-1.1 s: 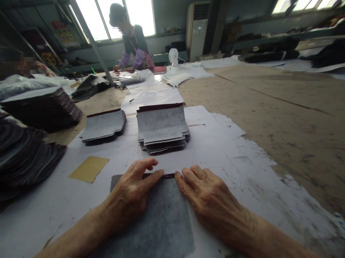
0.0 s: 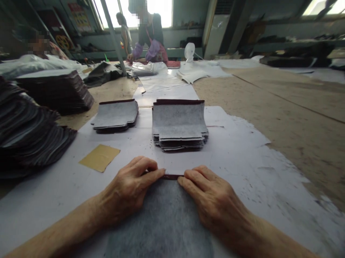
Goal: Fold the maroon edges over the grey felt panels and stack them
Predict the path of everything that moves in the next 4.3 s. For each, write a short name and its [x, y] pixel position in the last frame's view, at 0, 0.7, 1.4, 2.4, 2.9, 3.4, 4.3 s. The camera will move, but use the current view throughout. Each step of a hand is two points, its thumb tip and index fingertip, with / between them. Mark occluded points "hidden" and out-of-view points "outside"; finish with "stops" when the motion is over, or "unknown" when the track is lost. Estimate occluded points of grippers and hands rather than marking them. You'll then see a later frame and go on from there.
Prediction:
grey felt panel with maroon edge: [161, 221] [147, 216] [144, 211] [145, 209] [146, 214] [144, 211] [145, 215]
left hand: [150, 175]/[167, 172] [144, 178]/[158, 174] [134, 180]/[147, 176] [121, 178]/[139, 173] [120, 207]/[136, 190] stops
right hand: [190, 186]/[177, 182] [165, 187]/[159, 191] [165, 188]/[155, 187] [158, 187]/[141, 183] [158, 185]/[137, 177] [154, 184]/[132, 175] [153, 180]/[136, 171]

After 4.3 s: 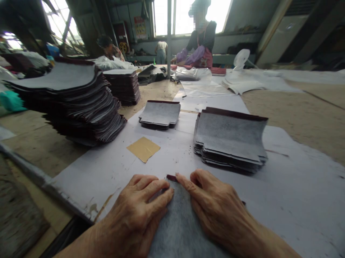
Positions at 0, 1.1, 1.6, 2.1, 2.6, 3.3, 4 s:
grey felt panel with maroon edge: [186, 226] [187, 216] [185, 217] [185, 224] [171, 220] [179, 230] [218, 196]
left hand: [162, 205]/[178, 193] [162, 203]/[172, 197] [161, 204]/[173, 193] [163, 207]/[174, 198] [164, 201]/[173, 179] [154, 183]/[158, 189] [184, 165]/[184, 167]
right hand: [194, 190]/[178, 175] [182, 174]/[173, 175] [187, 185]/[169, 176] [187, 180]/[171, 170] [184, 185]/[185, 193] [191, 184]/[198, 196] [243, 166]/[239, 175]

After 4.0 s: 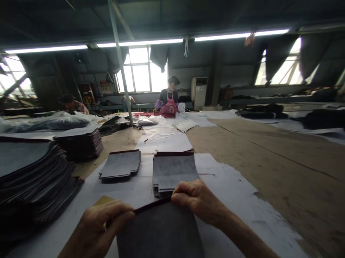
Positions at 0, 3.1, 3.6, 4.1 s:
medium stack of folded grey felt panels: [175, 172] hidden hidden [120, 186]

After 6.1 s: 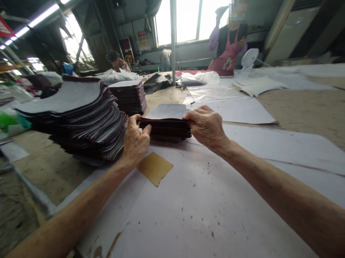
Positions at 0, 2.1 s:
left hand: [149, 125]/[142, 114] [194, 209]/[210, 178]
right hand: [189, 119]/[181, 121] outside/[280, 200]

